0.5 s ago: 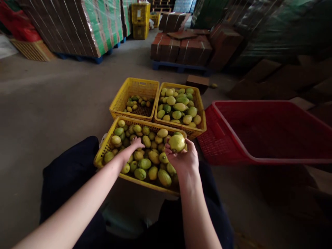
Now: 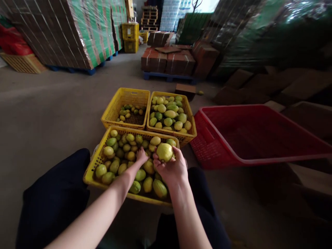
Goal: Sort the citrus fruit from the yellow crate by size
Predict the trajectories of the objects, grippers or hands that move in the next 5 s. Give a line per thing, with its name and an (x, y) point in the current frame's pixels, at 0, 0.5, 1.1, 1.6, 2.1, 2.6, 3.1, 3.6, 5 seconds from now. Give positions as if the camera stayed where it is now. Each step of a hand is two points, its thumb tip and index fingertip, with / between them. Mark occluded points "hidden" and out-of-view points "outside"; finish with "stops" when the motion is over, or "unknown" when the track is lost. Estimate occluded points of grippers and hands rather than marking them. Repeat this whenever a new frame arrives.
round yellow lemon: (164, 152) (164, 152) (149, 146) (135, 148) (135, 148) (135, 145) (132, 148) (138, 145) hidden
large ridged yellow-green lemon: hidden (140, 147) (118, 141) (116, 148) (121, 148) (119, 145) (115, 147) (121, 144) (115, 145)
left hand: (151, 157)/(150, 151) (138, 138)/(142, 142) (110, 127)/(124, 131) (117, 139)/(124, 141) (115, 132)/(124, 136) (112, 133)/(120, 134) (109, 133)/(118, 139) (117, 131)/(123, 134) (109, 128)/(119, 133)
right hand: (170, 145)/(163, 145) (170, 143)/(162, 146) (151, 140)/(148, 141) (126, 154)/(134, 139) (126, 154)/(136, 139) (127, 149)/(136, 138) (122, 154)/(132, 139) (134, 145)/(140, 140) unknown

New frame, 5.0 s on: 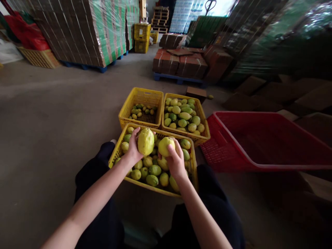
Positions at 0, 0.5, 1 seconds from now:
round yellow lemon: hidden (168, 148) (174, 151)

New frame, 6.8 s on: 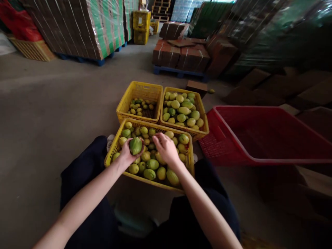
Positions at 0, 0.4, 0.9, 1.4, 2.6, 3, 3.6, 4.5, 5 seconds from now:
bumpy green lemon: (135, 146) (112, 131) (108, 131) (117, 126) (144, 136) (142, 138) (136, 135) (138, 133) (144, 133)
large bumpy yellow lemon: (160, 158) (160, 158) (159, 151) (157, 141) (160, 142) (160, 144) (159, 146) (159, 143) (159, 140)
left hand: (134, 139)/(137, 137) (108, 125)/(111, 121) (105, 124)/(106, 121) (113, 120)/(120, 119) (144, 125)/(147, 126) (144, 127)/(145, 128) (134, 126)/(137, 126) (135, 128)/(143, 127) (143, 125)/(147, 130)

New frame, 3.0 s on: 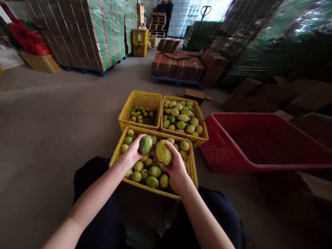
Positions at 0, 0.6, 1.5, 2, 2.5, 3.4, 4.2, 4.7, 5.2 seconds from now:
bumpy green lemon: (145, 145) (139, 142) (141, 140) (147, 140) (152, 136) (149, 131) (144, 140) (143, 139) (146, 140)
large bumpy yellow lemon: (162, 150) (162, 153) (161, 150) (162, 147) (169, 141) (166, 138) (159, 147) (168, 149) (172, 144)
left hand: (147, 134)/(148, 135) (137, 134)/(140, 133) (137, 135)/(145, 134) (146, 133)/(149, 137) (156, 147)/(151, 129) (144, 129)/(144, 128) (145, 130)/(147, 137) (144, 130)/(149, 130) (146, 129)/(147, 130)

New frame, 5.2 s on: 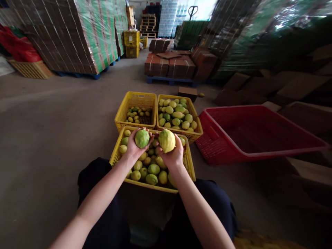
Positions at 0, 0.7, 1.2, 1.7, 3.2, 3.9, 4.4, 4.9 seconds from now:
bumpy green lemon: (142, 138) (144, 150) (142, 138) (152, 184) hidden hidden hidden hidden
large bumpy yellow lemon: (167, 140) (170, 156) (162, 143) (186, 146) (177, 122) (172, 116) stops
left hand: (141, 128)/(142, 128) (147, 135)/(144, 145) (138, 134)/(142, 130) (155, 176)/(158, 185) (125, 149)/(123, 149) (132, 148)/(130, 147) (127, 150)/(125, 150) (125, 152)/(123, 151)
right hand: (174, 133)/(164, 131) (177, 147)/(163, 147) (166, 137)/(164, 135) (190, 140)/(185, 137) (175, 122)/(179, 118) (169, 124)/(176, 116) (153, 158)/(155, 156) (155, 156)/(159, 155)

